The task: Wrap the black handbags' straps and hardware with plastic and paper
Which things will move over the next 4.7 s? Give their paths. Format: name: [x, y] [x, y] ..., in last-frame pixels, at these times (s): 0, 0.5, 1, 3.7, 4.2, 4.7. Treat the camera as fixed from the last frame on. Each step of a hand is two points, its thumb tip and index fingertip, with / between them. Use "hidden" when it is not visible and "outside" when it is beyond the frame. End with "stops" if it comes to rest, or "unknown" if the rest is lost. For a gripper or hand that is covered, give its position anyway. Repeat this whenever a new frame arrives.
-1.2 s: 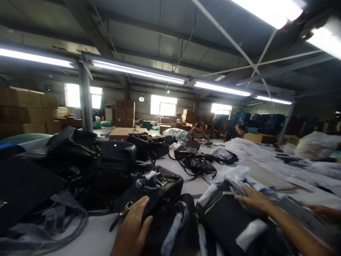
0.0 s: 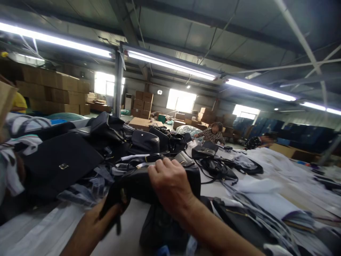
black handbag with gold zipper and long strap: [152, 186] outside outside outside outside outside
right hand: [153, 173]/[153, 177] outside outside outside outside outside

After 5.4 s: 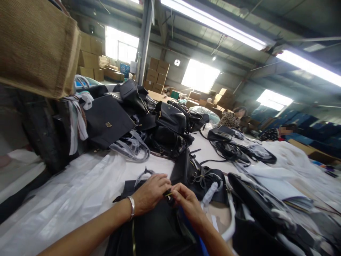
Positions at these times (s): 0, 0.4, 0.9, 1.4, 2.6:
black handbag with gold zipper and long strap: [152, 229] [150, 216] [158, 234] [157, 235] [159, 238]
left hand: [164, 194]/[172, 190] [163, 191]/[163, 192] [191, 211]/[193, 213] [205, 231]/[200, 236] [192, 240]/[188, 242]
right hand: [176, 190]/[177, 198] [167, 211]/[172, 216] [198, 205]/[192, 215] [203, 223]/[196, 234] [200, 248]/[194, 254]

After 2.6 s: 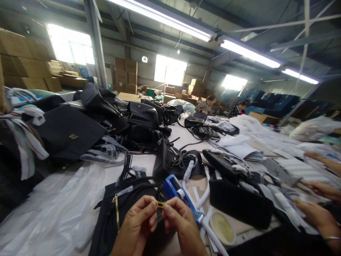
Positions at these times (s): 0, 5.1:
black handbag with gold zipper and long strap: [131, 213] [133, 225]
right hand: [166, 207]/[165, 214] [169, 243]/[163, 217]

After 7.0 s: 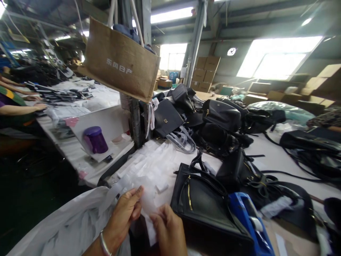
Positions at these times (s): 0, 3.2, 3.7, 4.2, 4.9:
black handbag with gold zipper and long strap: [208, 212] [208, 212] [208, 212] [202, 198] [199, 181]
translucent plastic strap sleeve: [145, 203] [158, 199] [150, 196] [165, 191] [175, 189]
right hand: [153, 216]/[157, 222] [167, 204]/[165, 203] [157, 208]/[159, 211] [198, 177]/[194, 173] [186, 193]/[192, 192]

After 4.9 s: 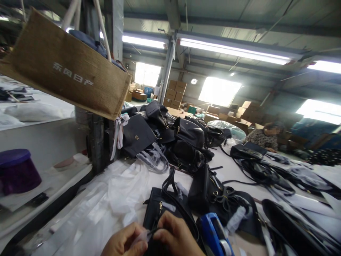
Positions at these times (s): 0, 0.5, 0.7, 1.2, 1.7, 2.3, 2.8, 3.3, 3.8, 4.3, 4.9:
black handbag with gold zipper and long strap: [170, 217] [175, 236] [168, 249] [165, 239] [163, 248] [162, 237] [164, 248] [165, 249] [163, 246] [166, 246] [169, 230]
translucent plastic strap sleeve: [142, 238] [140, 236] [139, 235] [135, 238] outside outside outside outside outside outside outside
right hand: [156, 238]/[163, 234] [235, 171]/[233, 173] [171, 219]/[170, 226] [158, 239]/[156, 245] [161, 235]/[158, 228] [147, 238]/[144, 239] [165, 222]/[160, 228] [169, 222]/[165, 230] [170, 220]/[167, 227] [167, 228]/[163, 237] outside/[130, 247]

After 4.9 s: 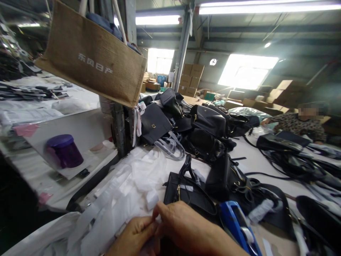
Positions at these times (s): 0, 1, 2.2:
black handbag with gold zipper and long strap: [192, 210] [175, 239] [187, 231]
translucent plastic strap sleeve: [157, 226] [112, 230] outside
left hand: [158, 220]/[159, 241] outside outside
right hand: [166, 228]/[155, 218] [156, 195]/[159, 198] [149, 209]/[149, 209]

